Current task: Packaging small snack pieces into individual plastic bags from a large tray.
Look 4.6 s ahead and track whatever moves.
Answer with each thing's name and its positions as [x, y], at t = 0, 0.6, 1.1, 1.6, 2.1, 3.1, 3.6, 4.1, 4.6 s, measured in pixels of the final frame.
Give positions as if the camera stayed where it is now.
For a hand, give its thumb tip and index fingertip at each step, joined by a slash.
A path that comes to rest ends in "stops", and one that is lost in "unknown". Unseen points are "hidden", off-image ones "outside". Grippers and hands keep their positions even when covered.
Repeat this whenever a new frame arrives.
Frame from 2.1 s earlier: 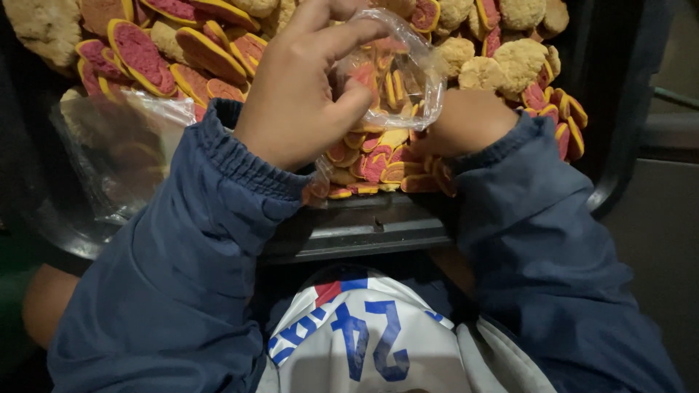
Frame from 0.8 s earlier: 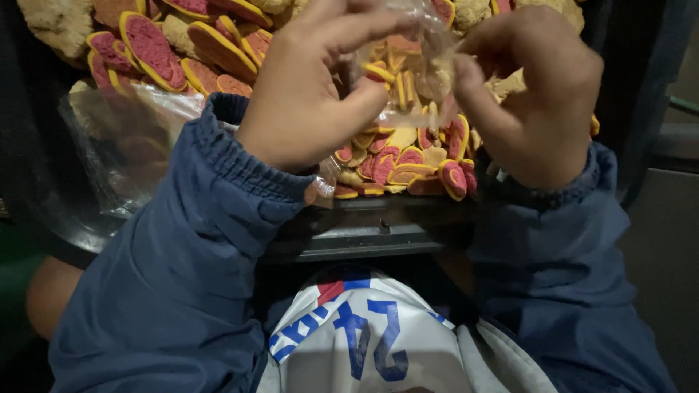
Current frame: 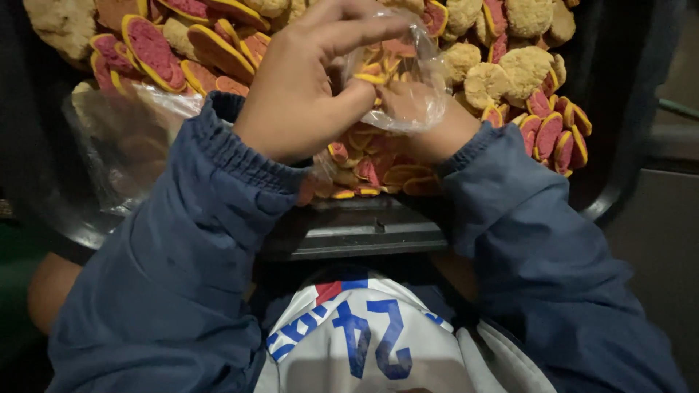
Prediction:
long pink and yellow oval cookie: hidden [479, 43] [375, 78] hidden hidden hidden hidden hidden hidden
pink and yellow oval cookie: hidden hidden hidden hidden hidden [455, 119] [369, 79] [370, 91] [372, 92]
left hand: [366, 68]/[404, 23] [358, 72]/[416, 26] [358, 78]/[419, 33] [361, 74]/[412, 22] [367, 82]/[420, 33] [360, 84]/[424, 38] [354, 85]/[421, 41] [365, 74]/[413, 19] [374, 74]/[408, 16]
right hand: [372, 114]/[363, 112] [492, 49]/[541, 10] [403, 121]/[380, 79] [442, 133]/[417, 134] [387, 153]/[364, 128] [461, 115]/[474, 86] [391, 148]/[383, 96] [440, 83]/[434, 82] [399, 133]/[402, 114]

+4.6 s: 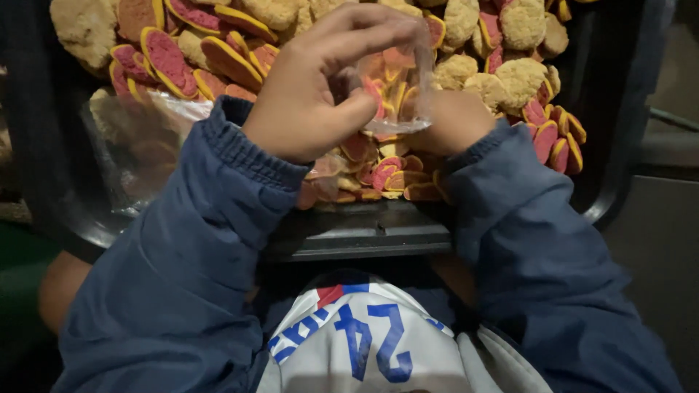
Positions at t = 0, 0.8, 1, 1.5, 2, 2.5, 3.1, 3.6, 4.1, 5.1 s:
pink and yellow oval cookie: hidden [436, 87] [398, 108] hidden hidden hidden hidden hidden hidden hidden
left hand: [374, 79]/[405, 26] [370, 90]/[425, 38] [381, 91]/[427, 44] [368, 88]/[423, 39] [374, 87]/[417, 35] [375, 83]/[417, 33] [386, 83]/[415, 33] [369, 82]/[413, 33] [371, 82]/[415, 37] [361, 88]/[409, 29]
right hand: [399, 138]/[402, 120] [477, 88]/[472, 82] [406, 117]/[405, 105] [450, 79]/[433, 64] [446, 140]/[463, 128] [460, 94]/[449, 76] [403, 101]/[408, 86] unknown

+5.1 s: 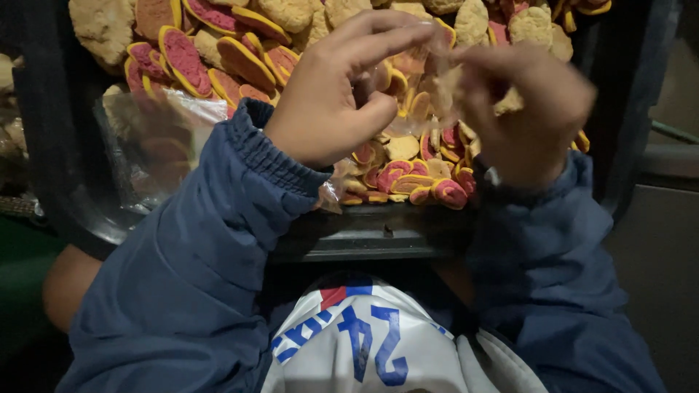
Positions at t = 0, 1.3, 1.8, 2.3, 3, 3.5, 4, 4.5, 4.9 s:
clear plastic bag of snacks: [413, 85] [431, 106] [417, 91] [415, 104] [442, 119] [451, 111] [424, 163] [441, 102] [461, 83]
left hand: [381, 87]/[433, 29] [386, 96]/[453, 59] [380, 80]/[437, 21] [390, 94]/[447, 36] [438, 112]/[420, 125] [433, 111]/[404, 97] [415, 86]/[392, 86] [407, 62]/[380, 68] [445, 79]/[430, 15]

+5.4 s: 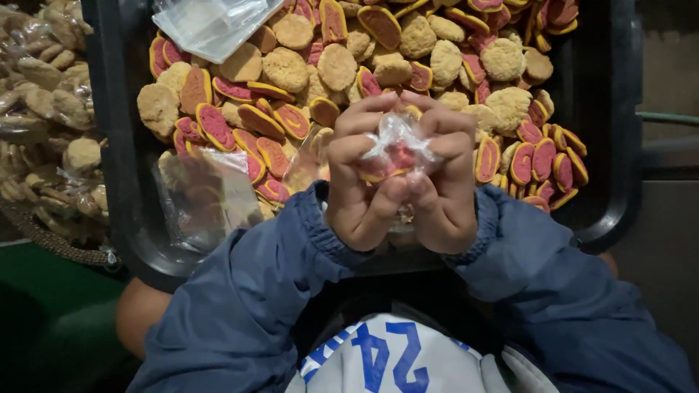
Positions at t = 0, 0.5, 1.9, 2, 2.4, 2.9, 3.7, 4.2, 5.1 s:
clear plastic bag of snacks: [399, 155] [400, 156] [379, 110] [371, 110] [377, 125] [374, 143] [379, 146] [375, 146] [390, 150]
left hand: [398, 184]/[380, 158] [400, 171]/[399, 151] [325, 72]/[338, 81] [324, 72]/[337, 70] [388, 139]/[390, 90] [379, 127]/[384, 115] [382, 123]/[374, 117] [381, 111]/[369, 106] [390, 145]/[395, 129]
right hand: [405, 145]/[416, 131] [397, 137]/[407, 131] [412, 94]/[426, 107] [400, 105]/[415, 114] [387, 137]/[388, 127] [394, 118]/[393, 115] [396, 127]/[403, 119] [397, 123]/[402, 109] [406, 132]/[423, 126]

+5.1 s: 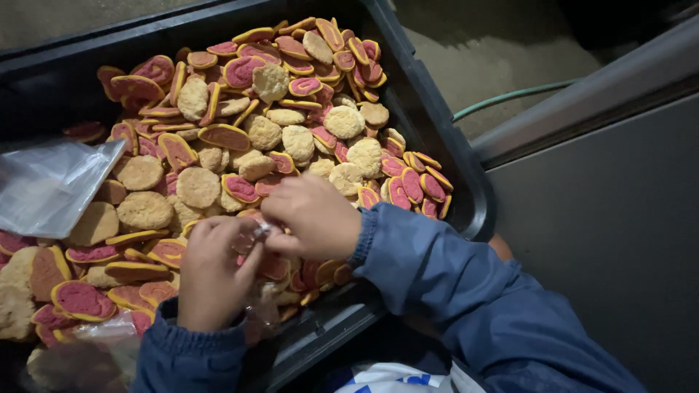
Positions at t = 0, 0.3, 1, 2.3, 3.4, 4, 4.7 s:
clear plastic bag of snacks: [260, 251] [252, 248] [256, 218] [260, 259] [236, 247] [235, 246] [244, 230]
left hand: [260, 244]/[257, 229] [252, 230]/[241, 228] [229, 223]/[224, 233] [259, 247]/[248, 246] [221, 234]/[218, 228] [233, 230]/[240, 228] [236, 235]/[224, 239]
right hand: [264, 231]/[278, 219] [255, 245]/[263, 221] [277, 179]/[279, 190] [257, 242]/[263, 238] [237, 229]/[239, 221] [230, 225]/[230, 227] [255, 199]/[258, 194]

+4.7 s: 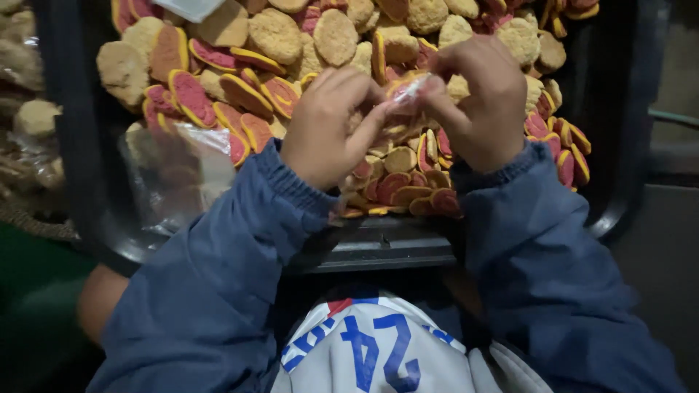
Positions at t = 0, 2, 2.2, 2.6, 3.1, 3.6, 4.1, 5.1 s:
empty clear plastic bag: [334, 192] [334, 192] [334, 192] [334, 192] [320, 185] [422, 84] [420, 88] [402, 131]
left hand: [398, 108]/[379, 106] outside [55, 13]/outside [222, 180]/[192, 179] [296, 169]/[270, 176] [392, 62]/[387, 42] [401, 75]/[378, 90] [383, 89]/[395, 68]
right hand: [430, 77]/[435, 73] [437, 83]/[437, 72] [436, 84]/[433, 76] [432, 86]/[432, 80] [428, 89]/[428, 84] [451, 79]/[447, 52] [450, 64]/[445, 61] [414, 92]/[413, 79]

